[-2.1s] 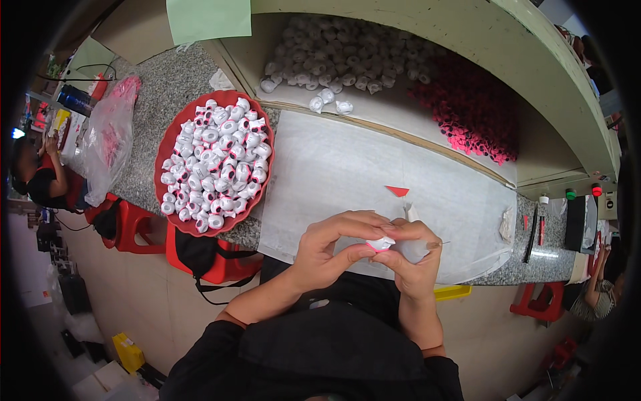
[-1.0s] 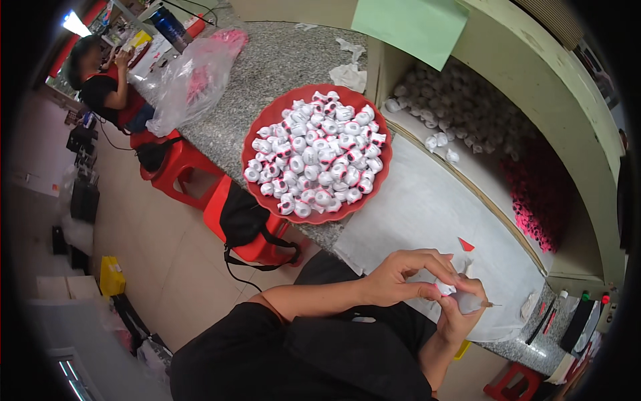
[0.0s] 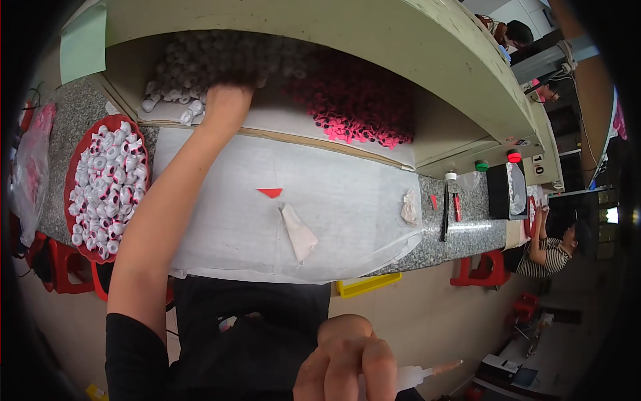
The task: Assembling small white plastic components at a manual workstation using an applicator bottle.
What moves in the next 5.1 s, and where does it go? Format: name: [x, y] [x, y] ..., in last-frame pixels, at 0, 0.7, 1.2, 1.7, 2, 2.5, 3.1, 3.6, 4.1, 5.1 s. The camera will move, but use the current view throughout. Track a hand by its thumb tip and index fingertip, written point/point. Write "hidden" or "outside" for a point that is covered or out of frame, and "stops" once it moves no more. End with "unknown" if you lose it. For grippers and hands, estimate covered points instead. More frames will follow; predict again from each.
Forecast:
translucent applicator bottle: [399, 379] [329, 246] [294, 299] [298, 307] [298, 307] [296, 309] [290, 304] [325, 170] [295, 106] [303, 228]
small white plastic component: hidden [237, 210] [235, 235] [236, 237] [239, 239] [238, 238] [236, 237] [186, 194] [173, 197] [230, 215]
left hand: [248, 88]/[254, 79] [232, 222]/[239, 199] [232, 252]/[231, 217] [234, 255]/[233, 220] [236, 257]/[235, 222] [237, 257]/[236, 221] [240, 257]/[238, 227] [191, 215]/[181, 180] [178, 214]/[166, 182] [231, 235]/[223, 202]
right hand: outside [325, 260]/[341, 237] [267, 321]/[320, 293] [269, 328]/[317, 298] [266, 322]/[316, 300] [269, 326]/[319, 297] [262, 317]/[309, 296] [310, 175]/[325, 157] [291, 114]/[295, 100] [266, 237]/[276, 231]

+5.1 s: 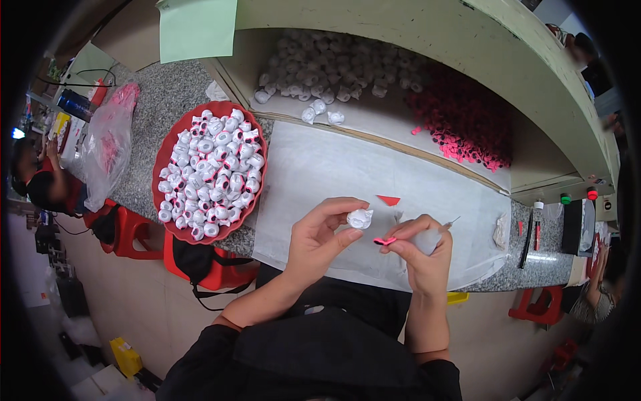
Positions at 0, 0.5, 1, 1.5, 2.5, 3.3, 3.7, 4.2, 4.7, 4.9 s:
translucent applicator bottle: [427, 239] [415, 242] [403, 261] [407, 258] [422, 255] [429, 298] [419, 299] stops
small white plastic component: [360, 218] [371, 238] [370, 257] [376, 254] hidden hidden hidden hidden hidden hidden
small white plastic component: [335, 117] [335, 117] [335, 117] [335, 117] hidden [366, 233] [365, 234] stops
small pink and black insert: [385, 241] [371, 246] [371, 265] [375, 262] hidden hidden hidden hidden hidden hidden
left hand: [356, 236]/[355, 204] [364, 252]/[370, 235] [360, 268]/[368, 247] [364, 259]/[370, 248] [340, 129]/[345, 112] [362, 250]/[367, 219] [360, 250]/[363, 219] [364, 256]/[367, 222] [365, 259]/[369, 228] [364, 258]/[371, 230]
right hand: [391, 243]/[402, 238] [379, 249]/[389, 241] [365, 271]/[376, 246] [369, 267]/[381, 248] [414, 266]/[425, 238] [400, 314]/[451, 294] [394, 321]/[436, 295] [396, 320]/[440, 297] [392, 321]/[437, 295] [391, 317]/[435, 295]

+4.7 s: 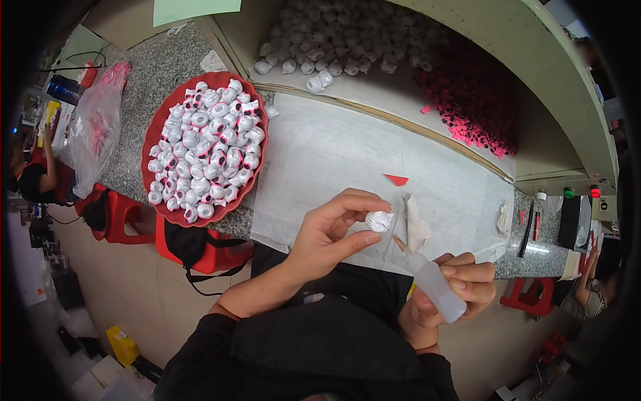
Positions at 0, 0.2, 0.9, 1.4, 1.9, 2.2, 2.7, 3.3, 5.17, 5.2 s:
translucent applicator bottle: [437, 288] [432, 287] [450, 181] [445, 135] [434, 225] [427, 231] [425, 245] [423, 247] [483, 253] [486, 258]
small white plastic component: [379, 221] [379, 222] [321, 170] [335, 173] [380, 212] [380, 216] [387, 238] [386, 232] hidden hidden
small pink and black insert: [426, 109] [426, 109] [426, 109] [421, 121] [384, 224] [378, 227] [387, 247] [381, 242] hidden hidden
left hand: [376, 243]/[382, 210] [374, 243]/[384, 212] [326, 193]/[318, 156] [335, 194]/[330, 158] [370, 226]/[378, 204] [374, 238]/[378, 213] [375, 248]/[382, 231] [372, 244]/[382, 222] [385, 216]/[394, 192] [387, 219]/[395, 193]
right hand: [410, 312]/[454, 284] [408, 308]/[452, 283] [440, 185]/[451, 168] [428, 135]/[434, 131] [393, 226]/[404, 220] [387, 230]/[400, 221] [378, 252]/[390, 227] [382, 247]/[387, 220] [474, 262]/[484, 239] [482, 271]/[490, 245]

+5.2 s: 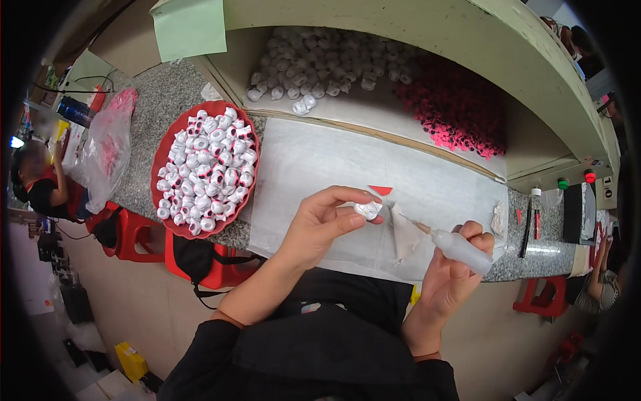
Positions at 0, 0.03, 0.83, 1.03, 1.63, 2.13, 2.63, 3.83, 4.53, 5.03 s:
translucent applicator bottle: [461, 252] [464, 256] [409, 292] [412, 290] [408, 291] [412, 282] [424, 118] [416, 228] [403, 244] [397, 239]
small white plastic component: [368, 210] [370, 214] [359, 218] [358, 219] [359, 224] [359, 218] [313, 181] [366, 218] [367, 238] [366, 231]
small pink and black insert: hidden hidden hidden hidden hidden hidden hidden [368, 226] [365, 244] [362, 238]
left hand: [361, 221]/[369, 199] [364, 224]/[371, 200] [353, 235]/[358, 200] [351, 236]/[356, 201] [357, 243]/[359, 209] [357, 240]/[361, 211] [312, 199]/[305, 167] [360, 232]/[364, 210] [357, 250]/[360, 233] [356, 243]/[361, 230]
right hand: [450, 260]/[463, 238] [458, 268]/[470, 244] [386, 306]/[431, 289] [386, 305]/[433, 289] [384, 303]/[430, 291] [390, 295]/[434, 283] [425, 128]/[423, 112] [377, 232]/[384, 225] [361, 252]/[372, 229] [362, 247]/[372, 226]

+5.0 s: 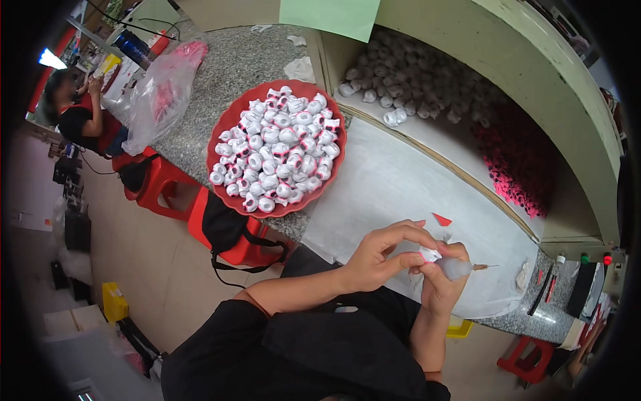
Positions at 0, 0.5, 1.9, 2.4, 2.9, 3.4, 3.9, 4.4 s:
translucent applicator bottle: [454, 268] [459, 264] [464, 308] [463, 306] [464, 309] [464, 307] [492, 169] [500, 204]
small white plastic component: hidden hidden [426, 238] [427, 241] [426, 242] [426, 243] [392, 195] [409, 209]
left hand: [417, 263]/[428, 252] [329, 157]/[334, 135] [418, 252]/[425, 222] [420, 257]/[426, 225] [421, 260]/[428, 230] [420, 260]/[430, 235] [392, 213]/[390, 180] [404, 227]/[405, 195]
right hand: [421, 268]/[434, 251] [432, 261]/[447, 230] [433, 317]/[474, 309] [440, 317]/[474, 309] [439, 322]/[474, 310] [436, 314]/[472, 308] [488, 175]/[493, 164] [475, 199]/[480, 194]

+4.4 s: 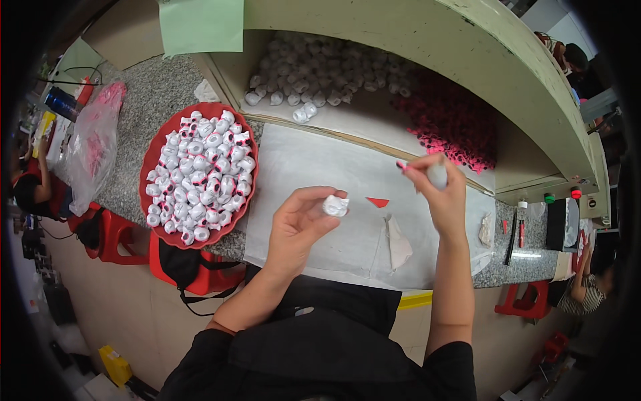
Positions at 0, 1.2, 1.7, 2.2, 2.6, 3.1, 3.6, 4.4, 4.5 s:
translucent applicator bottle: [437, 174] [400, 265] [396, 262] [388, 268] [398, 244] [439, 200] [422, 193] stops
red scalloped bowl of components: [198, 175] [198, 175] [198, 175] [198, 175] [198, 175] [198, 175] [197, 180] [423, 333] [434, 336]
small white plastic component: [335, 206] [370, 262] [363, 253] [351, 264] hidden hidden hidden hidden hidden
small pink and black insert: [402, 166] [369, 268] [360, 261] hidden hidden hidden hidden hidden hidden
left hand: [335, 224]/[328, 193] [362, 271]/[365, 254] [352, 266]/[358, 247] [341, 277]/[344, 259] [187, 202]/[183, 187] [137, 192]/[132, 183] [156, 209]/[158, 191] [244, 275]/[256, 260] [205, 240]/[221, 233]
right hand: [409, 175]/[413, 169] [361, 280]/[377, 257] [358, 267]/[365, 243] [352, 275]/[360, 256] [377, 244]/[380, 225] [430, 205]/[436, 193] [270, 200]/[270, 178] [423, 373]/[438, 353] [427, 372]/[442, 356]

